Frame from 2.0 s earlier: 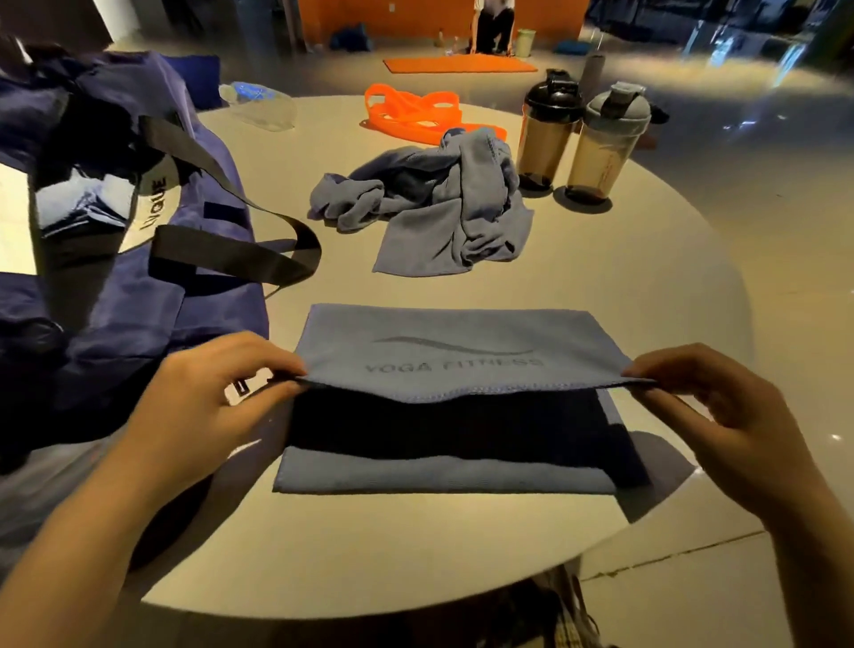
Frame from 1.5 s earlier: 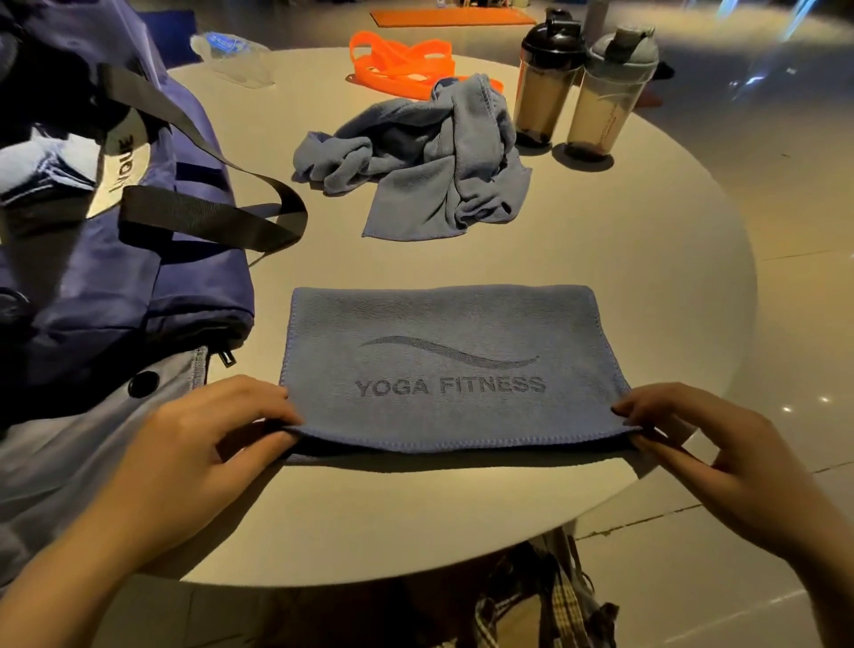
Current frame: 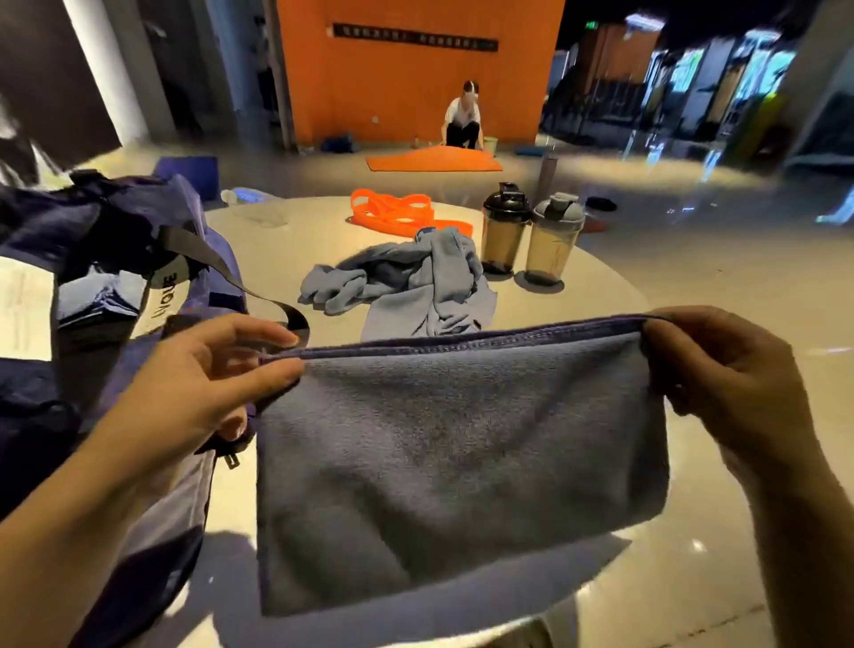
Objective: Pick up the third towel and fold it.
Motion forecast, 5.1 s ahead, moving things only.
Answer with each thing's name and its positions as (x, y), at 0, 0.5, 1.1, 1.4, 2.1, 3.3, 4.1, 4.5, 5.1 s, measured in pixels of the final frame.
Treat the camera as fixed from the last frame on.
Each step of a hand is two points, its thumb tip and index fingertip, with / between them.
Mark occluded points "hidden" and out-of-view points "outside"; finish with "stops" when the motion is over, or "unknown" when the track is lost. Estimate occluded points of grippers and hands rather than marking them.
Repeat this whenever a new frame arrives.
blue-grey Yoga Fitness towel: (460, 457) (438, 491) (412, 475) (387, 456) (463, 466) (467, 465) (509, 456) (474, 510) (470, 494)
left hand: (307, 351)/(298, 341) (323, 454)/(334, 417) (327, 508)/(310, 419) (345, 417)/(329, 344) (441, 462)/(459, 424) (464, 550)/(468, 451) (477, 353)/(471, 331) (432, 399)/(434, 405) (481, 477)/(458, 397)
right hand: (655, 321)/(640, 313) (522, 372)/(534, 374) (411, 469)/(412, 403) (388, 439)/(385, 406) (512, 453)/(517, 409) (560, 554)/(520, 507) (600, 335)/(566, 314) (497, 414)/(489, 401) (491, 413)/(481, 397)

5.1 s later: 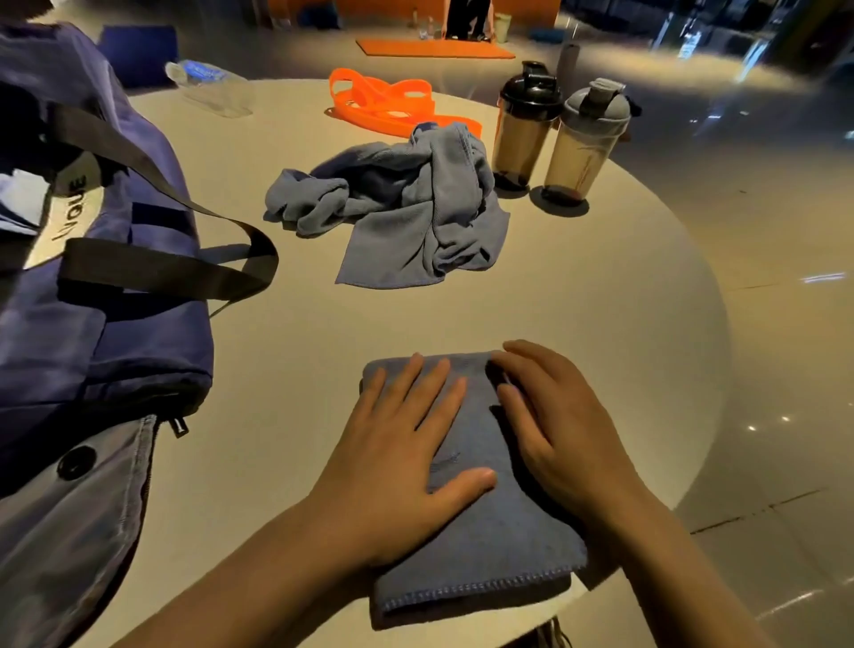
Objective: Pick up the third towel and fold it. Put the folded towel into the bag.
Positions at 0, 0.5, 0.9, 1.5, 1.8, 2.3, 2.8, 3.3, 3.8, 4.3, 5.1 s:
blue-grey Yoga Fitness towel: (474, 481) (440, 473) (391, 445) (426, 452) (430, 441) (427, 463) (474, 441) (238, 411) outside outside (157, 316)
navy duffel bag: (73, 261) (73, 261) (73, 261) (73, 261) (73, 261) (73, 261) (73, 261) (73, 261) (73, 261) outside (178, 367)
left hand: (491, 474)/(463, 361) (448, 498)/(405, 371) (402, 440)/(371, 327) (434, 537)/(443, 449) (465, 581)/(461, 478) (415, 500)/(410, 392) (495, 496)/(493, 361) (353, 449)/(269, 307) outside outside (91, 210)/(44, 200)
right hand: (504, 379)/(489, 354) (473, 511)/(449, 395) (369, 469)/(376, 388) (453, 430)/(448, 344) (482, 400)/(476, 322) (473, 428)/(445, 393) (505, 463)/(501, 361) (308, 423)/(303, 318) outside (16, 269)/(10, 193) (255, 320)/(224, 217)

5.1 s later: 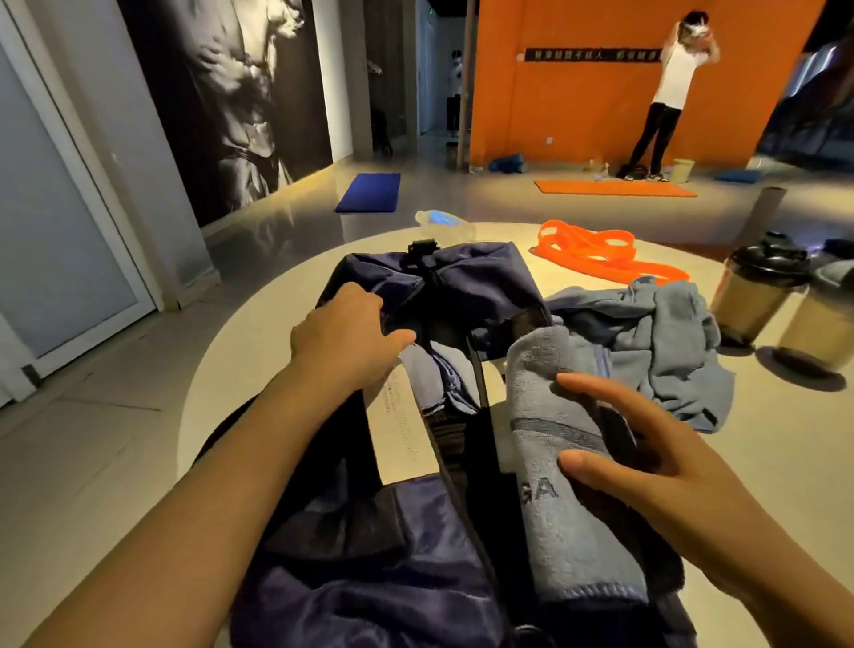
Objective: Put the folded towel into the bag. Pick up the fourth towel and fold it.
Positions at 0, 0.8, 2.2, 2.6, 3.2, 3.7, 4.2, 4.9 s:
blue-grey Yoga Fitness towel: (574, 468) (375, 361) (370, 378) (317, 291) stops
navy duffel bag: (434, 461) (407, 417) (403, 409) (389, 430) (399, 428) (317, 349) (312, 348) (429, 360)
blue-grey Yoga Fitness towel: (667, 361) (667, 361) (667, 361) (667, 361) (667, 361) (667, 361) (667, 361) (647, 377)
left hand: (411, 331)/(380, 318) (322, 341)/(333, 252) (316, 386)/(326, 281) (317, 392)/(318, 306) (336, 431)/(331, 368) (316, 425)/(314, 386) (317, 437)/(294, 392) (607, 456)/(592, 402)
right hand: (563, 461)/(556, 375) (369, 323)/(384, 322) (342, 392)/(336, 353) (386, 399)/(372, 361) (465, 447)/(443, 441) (369, 352)/(356, 348) (363, 389)/(362, 360) (640, 476)/(627, 462)

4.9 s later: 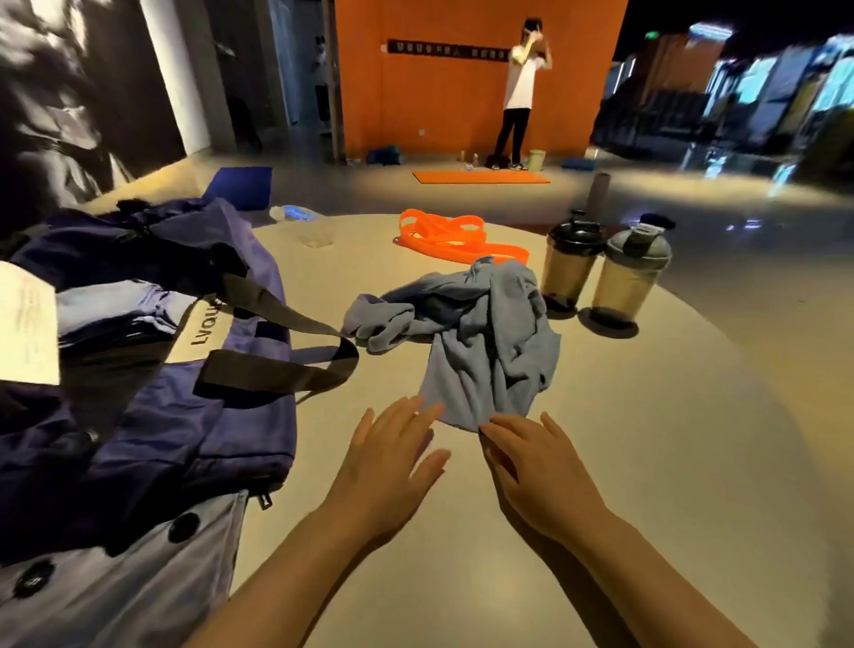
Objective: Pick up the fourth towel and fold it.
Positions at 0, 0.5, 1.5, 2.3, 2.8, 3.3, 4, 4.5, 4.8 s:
blue-grey Yoga Fitness towel: (491, 354) (511, 375) (592, 430) (607, 463) (594, 452) (651, 438) (694, 438) (682, 454) (590, 473)
left hand: (452, 438)/(439, 387) (461, 436)/(457, 411) (475, 356)/(465, 324) (473, 358)/(459, 326) (472, 356)/(459, 323) (473, 357)/(460, 325) (470, 360)/(456, 322) (470, 360)/(454, 321) (505, 461)/(492, 396)
right hand: (486, 448)/(478, 437) (500, 426)/(507, 394) (623, 516)/(637, 441) (605, 482)/(616, 428) (540, 399)/(566, 361) (617, 429)/(667, 402) (686, 437)/(740, 429) (650, 452)/(716, 444) (540, 427)/(595, 407)

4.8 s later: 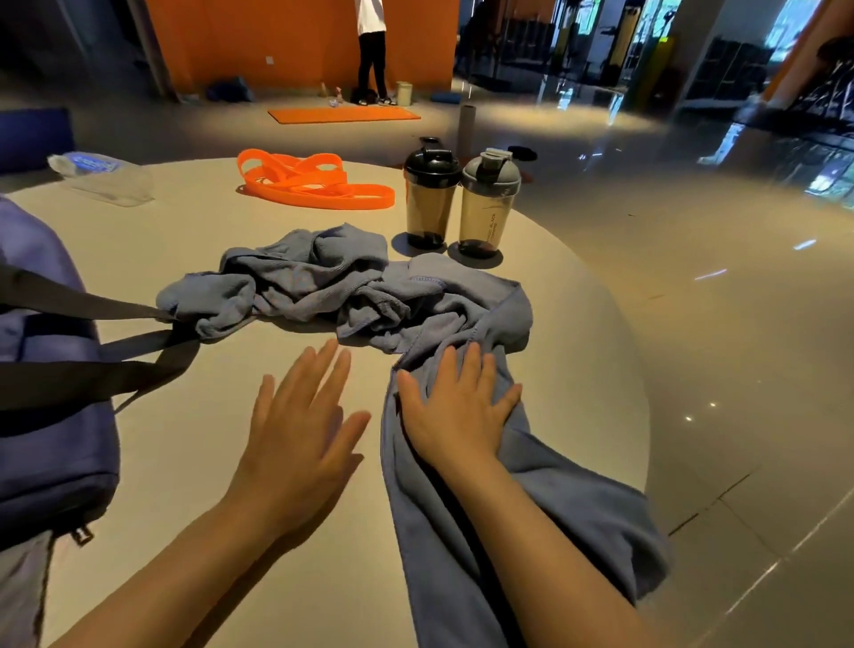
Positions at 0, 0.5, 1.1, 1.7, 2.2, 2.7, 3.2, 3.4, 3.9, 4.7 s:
blue-grey Yoga Fitness towel: (460, 401) (434, 454) (375, 435) (374, 436) (410, 421) (406, 333) (397, 352) (389, 383) (355, 414) (328, 493)
left hand: (364, 415)/(348, 349) (352, 567)/(360, 528) (406, 578)/(417, 504) (420, 528)/(407, 454) (409, 429)/(390, 439) (269, 295)/(260, 299) (238, 332)/(241, 325) (215, 364)/(221, 365) (267, 204)/(275, 213) (176, 508)/(204, 512)
right hand: (405, 369)/(457, 338) (485, 420)/(466, 403) (442, 431)/(432, 404) (490, 473)/(461, 455) (566, 318)/(560, 316) (631, 122)/(621, 119) (624, 154)/(617, 150) (619, 184)/(614, 182) (518, 244)/(514, 246) (327, 454)/(317, 460)

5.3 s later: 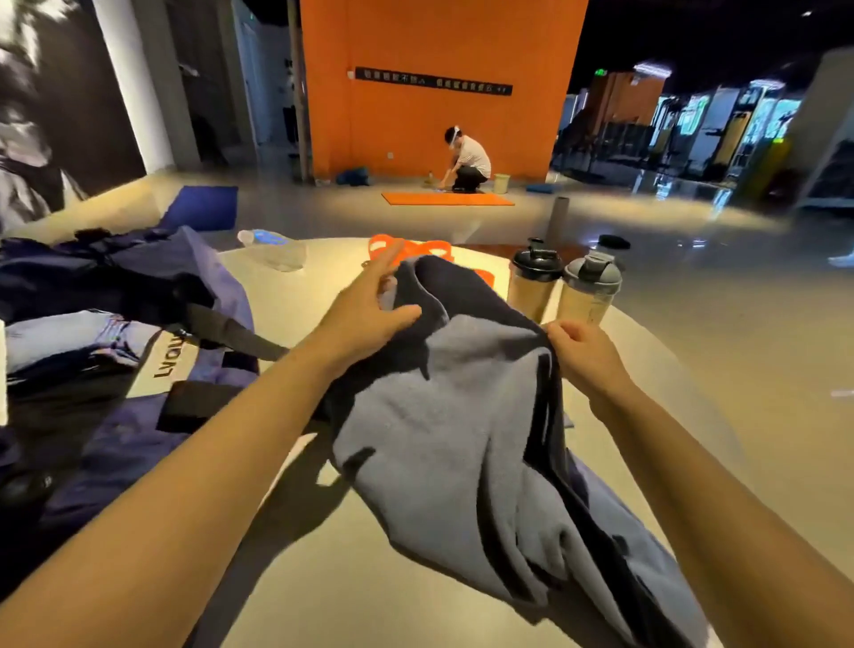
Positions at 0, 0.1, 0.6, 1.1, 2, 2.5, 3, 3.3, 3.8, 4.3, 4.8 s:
blue-grey Yoga Fitness towel: (474, 434) (482, 443) (481, 456) (465, 478) (467, 452) (458, 428) (447, 340) (440, 162) hidden outside (490, 345)
left hand: (416, 307)/(403, 247) (445, 363)/(444, 319) (486, 556)/(479, 545) (408, 391)/(413, 380) (447, 525)/(457, 511) (326, 412)/(315, 387) (286, 263)/(297, 238) outside unknown
right hand: (545, 324)/(532, 338) (564, 352)/(558, 354) (587, 607)/(586, 571) (607, 506)/(613, 473) (686, 499)/(677, 491) (658, 328)/(669, 317) (660, 207)/(639, 164) outside unknown

